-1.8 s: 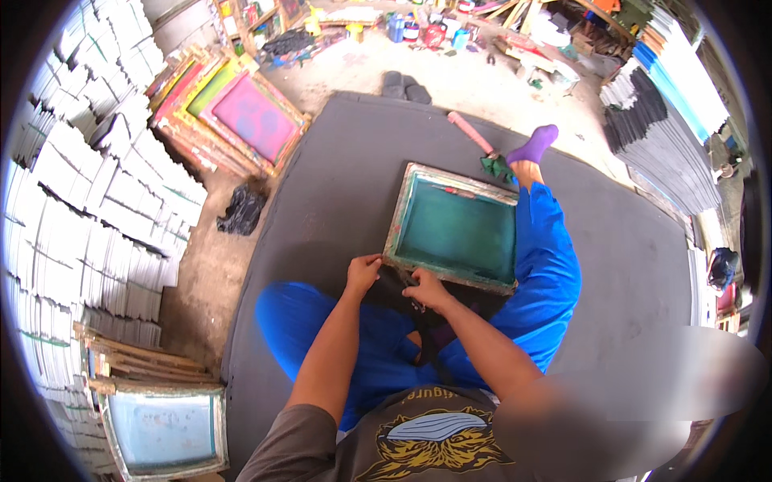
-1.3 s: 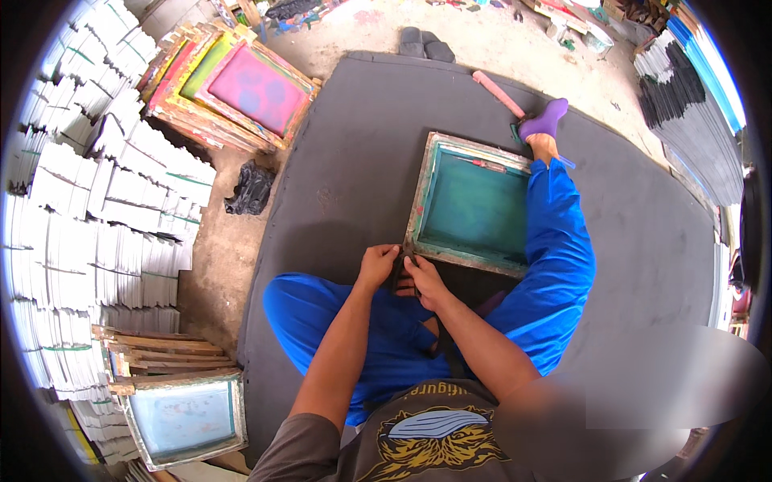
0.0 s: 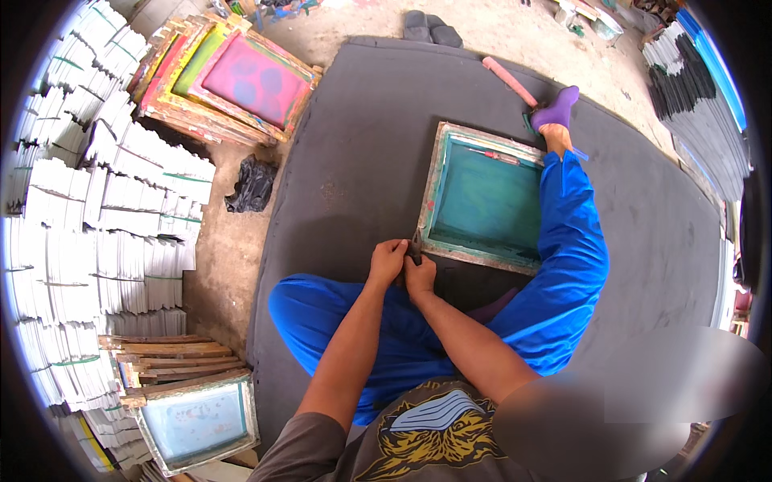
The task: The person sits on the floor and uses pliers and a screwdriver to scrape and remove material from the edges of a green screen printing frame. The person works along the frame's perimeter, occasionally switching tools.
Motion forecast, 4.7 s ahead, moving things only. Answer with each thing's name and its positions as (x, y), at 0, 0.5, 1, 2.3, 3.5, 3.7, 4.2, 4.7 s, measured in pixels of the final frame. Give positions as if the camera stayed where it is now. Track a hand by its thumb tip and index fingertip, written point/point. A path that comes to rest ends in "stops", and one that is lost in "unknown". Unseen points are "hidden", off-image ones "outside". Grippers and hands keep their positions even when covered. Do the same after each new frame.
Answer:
green screen printing frame: (489, 199) (489, 199) (489, 199) (489, 199) (470, 185) (478, 171) stops
black-handled pliers: (416, 252) (375, 238) (376, 244) (435, 251) (470, 234) (501, 217) (447, 264) (454, 268)
left hand: (403, 239)/(404, 241) (363, 213)/(372, 218) (352, 209)/(353, 210) (417, 230)/(406, 223) (407, 250)/(393, 251) (442, 254)/(434, 248) (420, 252)/(418, 241) (426, 250)/(425, 239)
right hand: (403, 256)/(406, 259) (367, 242)/(369, 254) (374, 237)/(369, 254) (433, 246)/(424, 252) (463, 236)/(467, 242) (492, 215)/(493, 225) (442, 257)/(437, 267) (451, 256)/(444, 268)

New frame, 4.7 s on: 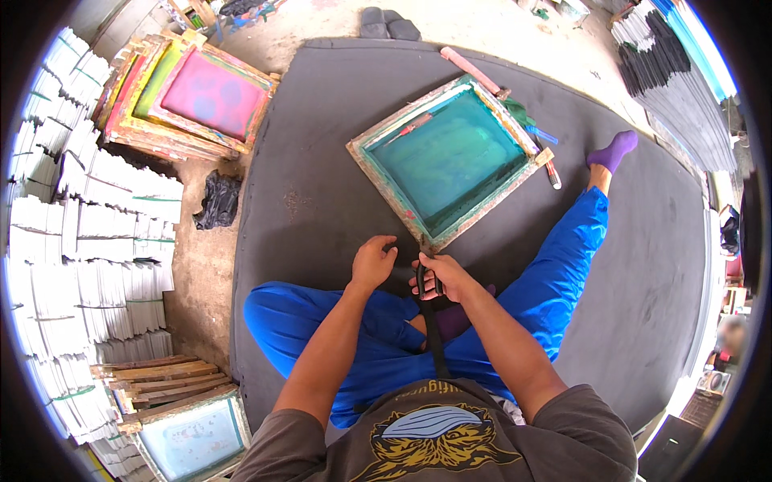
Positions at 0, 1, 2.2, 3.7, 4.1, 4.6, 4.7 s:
black-handled pliers: (425, 265) (416, 253) (416, 255) (419, 259) (417, 253) (419, 247) (418, 246)
left hand: (394, 250)/(392, 238) (397, 255)/(408, 234) (396, 235)/(398, 233) (361, 222)/(359, 222) (401, 240)/(402, 241) (404, 228)/(405, 228) (405, 228)/(405, 229)
right hand: (420, 253)/(415, 266) (407, 263)/(408, 267) (408, 259)/(410, 266) (410, 250)/(408, 261) stops

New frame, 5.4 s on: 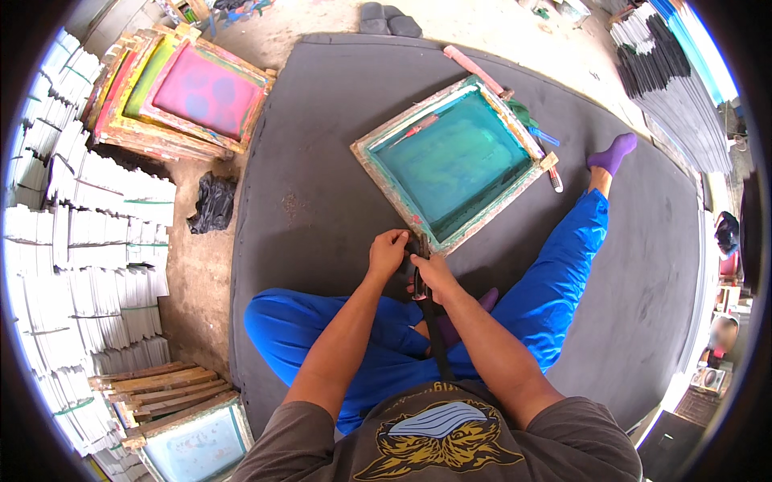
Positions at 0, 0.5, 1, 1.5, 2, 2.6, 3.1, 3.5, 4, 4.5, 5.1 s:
black-handled pliers: (422, 257) (417, 250) (409, 253) (384, 213) (403, 146) (395, 147) (336, 199) (346, 220) (377, 228) (418, 255) (419, 250)
slim red-handled screwdriver: (416, 129) (416, 129) (416, 129) (416, 129) (422, 127) (406, 167) (336, 232) (342, 254) (363, 243) (378, 250) (381, 253)
left hand: (405, 233)/(406, 233) (407, 235)/(408, 233) (406, 234)/(410, 244) (324, 206)/(323, 214) (336, 207)/(340, 214) (342, 187)/(346, 188) (312, 192)/(316, 189) (302, 206)/(301, 209) (362, 231)/(375, 255) (384, 252)/(385, 252) (387, 252)/(386, 253)
right hand: (411, 253)/(412, 260) (407, 256)/(406, 264) (400, 262)/(408, 266) (383, 226)/(387, 217) (411, 147)/(402, 141) (388, 155)/(392, 152) (322, 209)/(328, 213) (334, 230)/(338, 232) (363, 231)/(365, 238) (409, 247)/(403, 256) (405, 247)/(405, 258)

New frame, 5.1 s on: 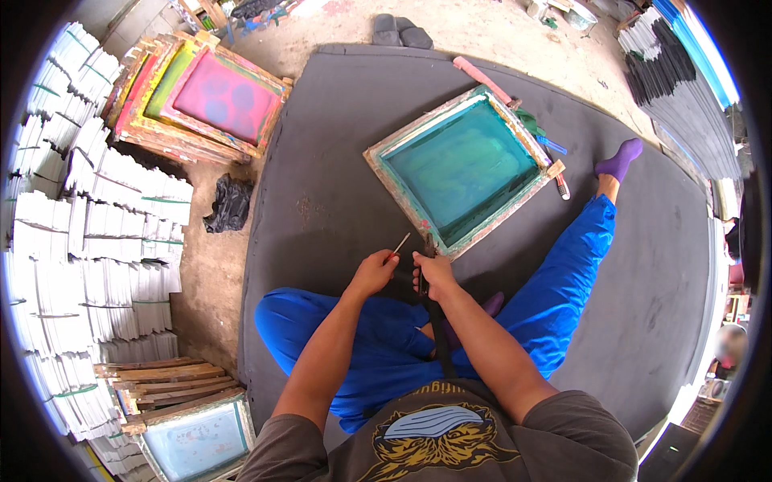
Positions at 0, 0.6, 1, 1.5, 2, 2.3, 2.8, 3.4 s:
black-handled pliers: (428, 255) (425, 258) (433, 257) (434, 256) (433, 252) (397, 257) (426, 252) (424, 249)
slim red-handled screwdriver: (391, 257) (391, 244) (392, 244) (394, 245) (393, 243) (382, 237) (314, 229) (378, 242)
left hand: (397, 257)/(396, 258) (398, 246)/(397, 247) (401, 245)/(400, 247) (402, 246)/(400, 246) (404, 246)/(400, 250) (396, 236)/(396, 247) (333, 218)/(331, 229) (388, 241)/(383, 253)
right hand: (415, 252)/(415, 263) (416, 249)/(412, 259) (421, 252)/(427, 263) (421, 252)/(426, 264) (423, 257)/(426, 267) (392, 269)/(398, 274) (420, 245)/(410, 257) (409, 259)/(410, 258)

